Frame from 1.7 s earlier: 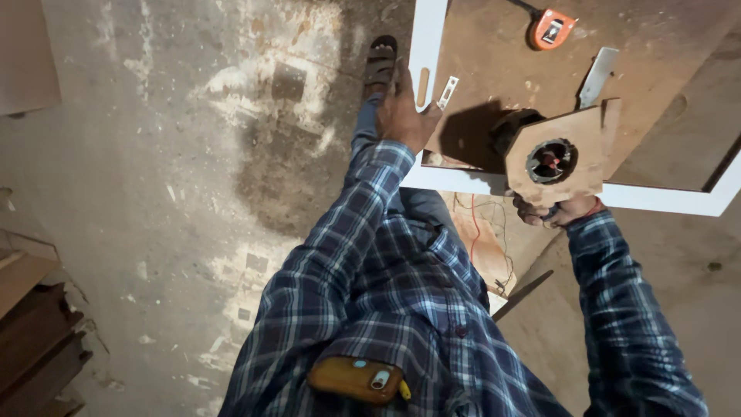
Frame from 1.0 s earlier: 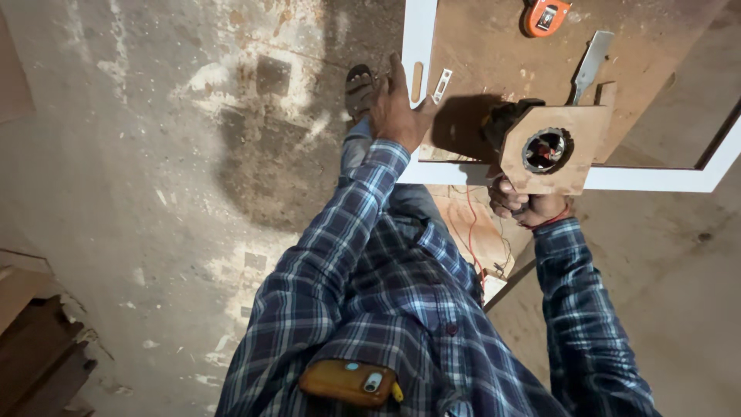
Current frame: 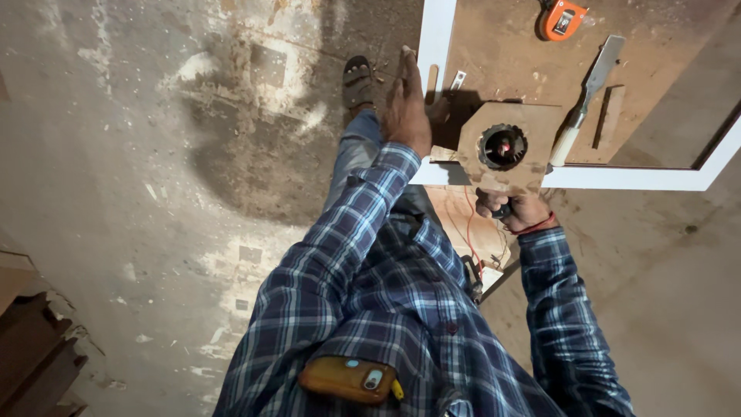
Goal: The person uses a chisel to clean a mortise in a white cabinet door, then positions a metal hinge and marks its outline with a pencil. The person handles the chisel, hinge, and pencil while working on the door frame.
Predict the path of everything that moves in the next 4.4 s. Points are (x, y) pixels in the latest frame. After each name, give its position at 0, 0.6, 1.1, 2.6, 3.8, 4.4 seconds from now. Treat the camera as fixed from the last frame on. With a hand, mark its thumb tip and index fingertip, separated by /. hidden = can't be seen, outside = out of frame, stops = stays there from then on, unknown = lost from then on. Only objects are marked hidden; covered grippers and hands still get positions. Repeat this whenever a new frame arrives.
electric router with wooden base plate: (505, 146) (506, 150) (506, 150) (523, 130) (539, 137) (520, 142)
left hand: (419, 103)/(404, 46) (411, 119)/(404, 55) (432, 110)/(398, 58) (440, 111)/(397, 49) (391, 134)/(354, 82) (363, 148)/(337, 109)
right hand: (497, 186)/(502, 195) (499, 186)/(496, 193) (498, 184)/(492, 193) (508, 180)/(518, 191) (515, 176)/(520, 183) (513, 172)/(514, 179)

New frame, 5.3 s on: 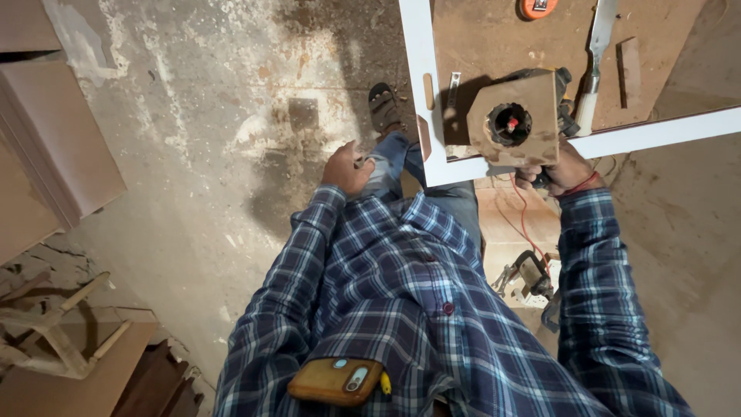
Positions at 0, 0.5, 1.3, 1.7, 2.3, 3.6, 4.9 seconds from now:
left hand: (375, 158)/(357, 135) (393, 150)/(355, 110) (441, 98)/(387, 55) (441, 101)/(386, 55) (441, 88)/(384, 49) (432, 99)/(375, 62) (369, 176)/(358, 163)
right hand: (525, 149)/(525, 151) (528, 155)/(528, 155) (529, 164)/(524, 154) (529, 163)/(521, 151) (523, 167)/(517, 154) (530, 181)/(520, 165) (526, 145)/(515, 144)

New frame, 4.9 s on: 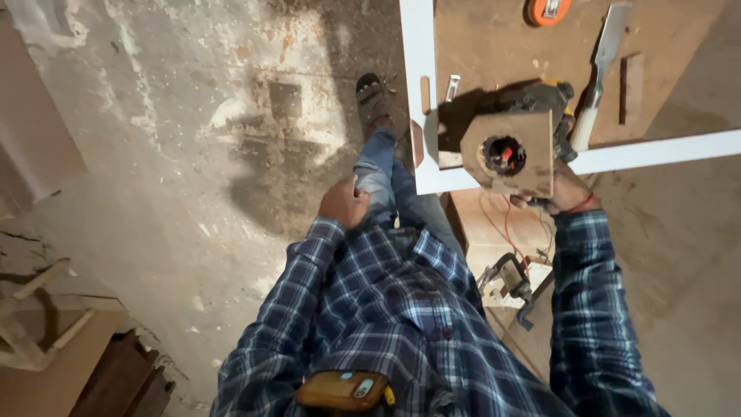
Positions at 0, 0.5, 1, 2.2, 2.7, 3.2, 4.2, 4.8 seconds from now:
electric router with wooden base plate: (514, 141) (514, 118) (517, 95) (649, 3) (636, 14) stops
small metal hinge plate: (452, 89) (452, 89) (452, 89) (452, 89) (452, 89) (452, 89) (461, 18) (440, 14)
left hand: (369, 188)/(358, 173) (373, 242)/(355, 237) (361, 271)/(360, 273) (422, 91)/(419, 64) (445, 33)/outside (448, 37)/outside (443, 13)/outside (444, 30)/outside
right hand: (526, 166)/(515, 164) (524, 152)/(518, 152) (525, 140)/(519, 124) (618, 62)/(589, 69) (625, 111)/(656, 106) (466, 36)/(476, 17) (462, 16)/(482, 4) outside

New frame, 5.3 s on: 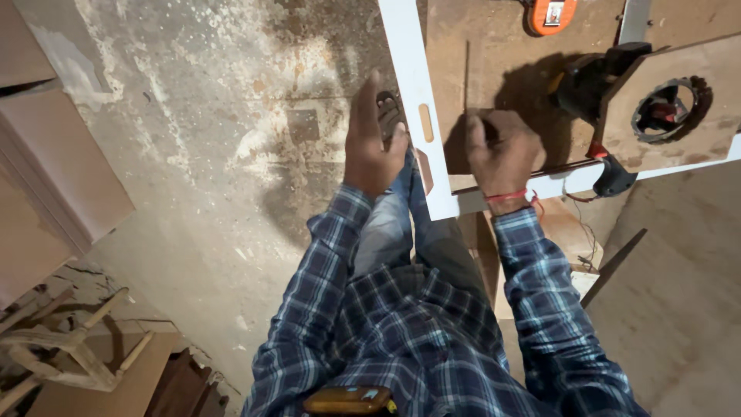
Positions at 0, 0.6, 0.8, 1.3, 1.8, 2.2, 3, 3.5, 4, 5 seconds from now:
small metal hinge plate: (468, 126) (487, 126) (490, 123) (490, 126) (419, 125) (411, 118) (407, 110) (406, 106) (405, 105) (404, 115)
left hand: (406, 127)/(372, 72) (414, 139)/(392, 102) (415, 137)/(393, 99) (415, 137)/(387, 101) (402, 134)/(396, 132) (407, 132)/(408, 131) (401, 117)/(398, 119) (401, 110)/(373, 98) (402, 108)/(397, 105) (406, 118)/(398, 107)
right hand: (472, 119)/(478, 113) (494, 127)/(508, 126) (478, 129)/(497, 135) (479, 129)/(488, 131) (425, 127)/(425, 122) (413, 117)/(417, 118) (411, 132)/(422, 125) (412, 116)/(419, 117) (413, 115)/(415, 115) (412, 128)/(418, 132)

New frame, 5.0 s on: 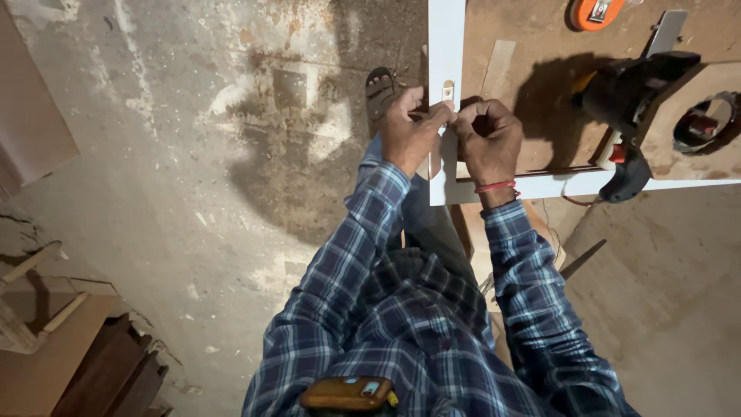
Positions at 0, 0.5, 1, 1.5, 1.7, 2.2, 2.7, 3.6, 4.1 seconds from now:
yellow pencil with black end: (393, 398) (393, 398) (393, 398) outside outside (633, 107) (563, 91) (532, 144) (488, 112)
left hand: (452, 106)/(442, 93) (448, 108)/(438, 95) (450, 105)/(436, 91) (442, 112)/(432, 99) (441, 112)/(432, 97) (440, 114)/(430, 101) (442, 114)/(430, 102) (439, 113)/(426, 107) (437, 109)/(424, 106)
right hand: (456, 117)/(462, 123) (522, 222)/(523, 216) outside/(412, 398) outside outside (594, 195)/(579, 176) (505, 118)/(510, 119) (487, 136)/(495, 133) (453, 111)/(455, 101)

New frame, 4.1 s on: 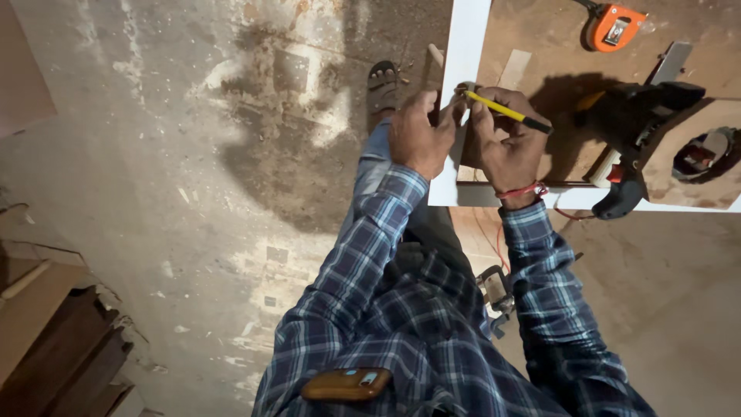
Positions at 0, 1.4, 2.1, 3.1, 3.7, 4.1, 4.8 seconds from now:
yellow pencil with black end: (506, 111) (498, 137) (462, 133) stops
left hand: (456, 103)/(443, 99) (456, 107)/(442, 104) (453, 112)/(439, 103) (450, 112)/(433, 99) (442, 114)/(433, 100) (428, 111)/(432, 100) (432, 109)/(433, 100)
right hand: (476, 106)/(479, 97) (489, 118)/(494, 105) (452, 134)/(462, 112) (454, 123)/(460, 109) (451, 129)/(460, 111) (452, 122)/(461, 107) (458, 114)/(463, 108)

